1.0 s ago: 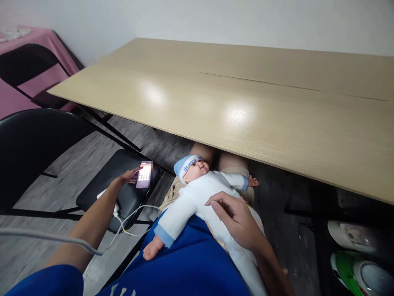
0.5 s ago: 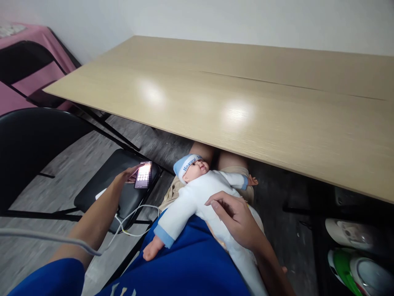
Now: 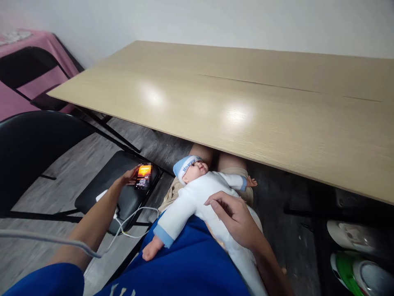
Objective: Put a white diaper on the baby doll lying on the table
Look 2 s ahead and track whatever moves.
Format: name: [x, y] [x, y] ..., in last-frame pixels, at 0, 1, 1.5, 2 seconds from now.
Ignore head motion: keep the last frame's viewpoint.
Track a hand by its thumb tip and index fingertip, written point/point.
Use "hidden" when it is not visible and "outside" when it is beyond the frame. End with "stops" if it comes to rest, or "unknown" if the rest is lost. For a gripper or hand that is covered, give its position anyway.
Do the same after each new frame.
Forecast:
white diaper with orange print: [228, 237] [228, 237] [228, 237] [242, 227]
right hand: [211, 201]/[206, 207] [213, 201]/[209, 208] [224, 214]/[216, 218] [257, 213]/[250, 206]

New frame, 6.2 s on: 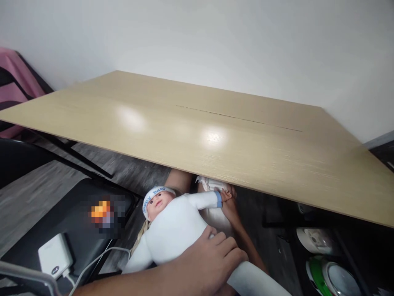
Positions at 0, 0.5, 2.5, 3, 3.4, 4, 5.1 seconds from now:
baby doll in white outfit: [182, 233] [181, 232] [216, 170] [216, 135] [218, 121] [219, 106] [219, 106]
white diaper with orange print: [214, 200] [216, 206] hidden hidden hidden hidden [216, 209]
left hand: [237, 290]/[244, 259] outside/[242, 264] [180, 154]/[179, 146] [192, 127]/[183, 123] [196, 113]/[188, 110] [200, 104]/[191, 101] [186, 111]/[184, 104]

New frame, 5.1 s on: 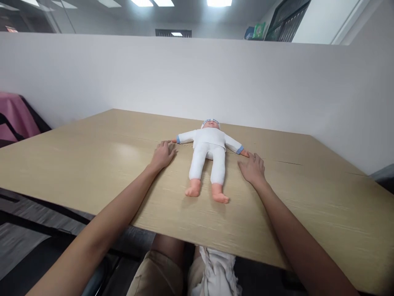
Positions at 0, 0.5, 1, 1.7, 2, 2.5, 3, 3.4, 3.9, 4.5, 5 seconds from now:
baby doll in white outfit: [209, 144] [209, 144] [209, 144] [209, 144] [209, 144] [209, 144] [209, 144] [209, 144] [209, 143] [205, 137] [204, 135]
white diaper with orange print: [217, 271] [217, 271] [214, 273] [207, 280] [205, 273] [202, 283] [202, 256] [204, 243] [204, 239] hidden hidden
left hand: [176, 149]/[174, 142] outside [221, 282]/[208, 268] outside outside/[188, 277] outside/[188, 278] [171, 258]/[184, 237] [191, 186]/[222, 184] [215, 183]/[225, 185] [223, 146]/[230, 137] [223, 145]/[229, 137]
right hand: [239, 159]/[248, 151] outside unknown

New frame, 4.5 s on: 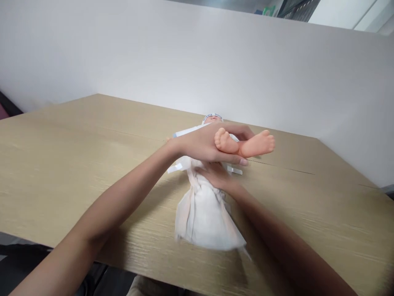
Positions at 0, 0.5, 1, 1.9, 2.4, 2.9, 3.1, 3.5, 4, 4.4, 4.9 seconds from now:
baby doll in white outfit: [211, 140] [209, 137] [214, 149] [212, 163] stops
white diaper with orange print: hidden hidden [206, 192] [204, 189] [204, 189] [207, 181] [214, 173] [214, 151] [214, 167] [214, 175] [211, 176]
left hand: [244, 163]/[253, 149] [245, 162]/[252, 149] [235, 195]/[244, 180] [171, 190]/[188, 190] [188, 194]/[196, 183] [185, 197]/[190, 191] [194, 166]/[195, 162] [203, 130]/[202, 132] [197, 144]/[198, 143] [230, 154]/[231, 153] [237, 177]/[230, 159]

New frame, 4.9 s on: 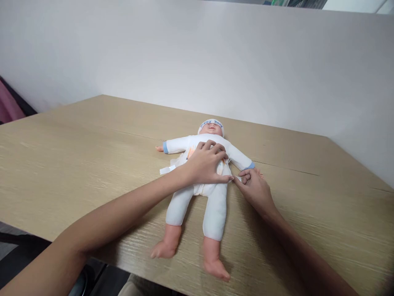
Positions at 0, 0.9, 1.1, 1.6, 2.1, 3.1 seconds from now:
white diaper with orange print: [207, 176] [205, 173] [206, 174] [207, 171] [199, 171] [201, 171]
left hand: [232, 178]/[227, 160] [230, 180]/[229, 155] [228, 179]/[230, 153] [216, 158]/[218, 145] [177, 167]/[169, 166] [193, 149]/[190, 152]
right hand: [233, 175]/[241, 178] [221, 152]/[225, 161] [224, 163]/[225, 159] [223, 179]/[219, 158] [193, 157]/[192, 153] [199, 150]/[195, 140]

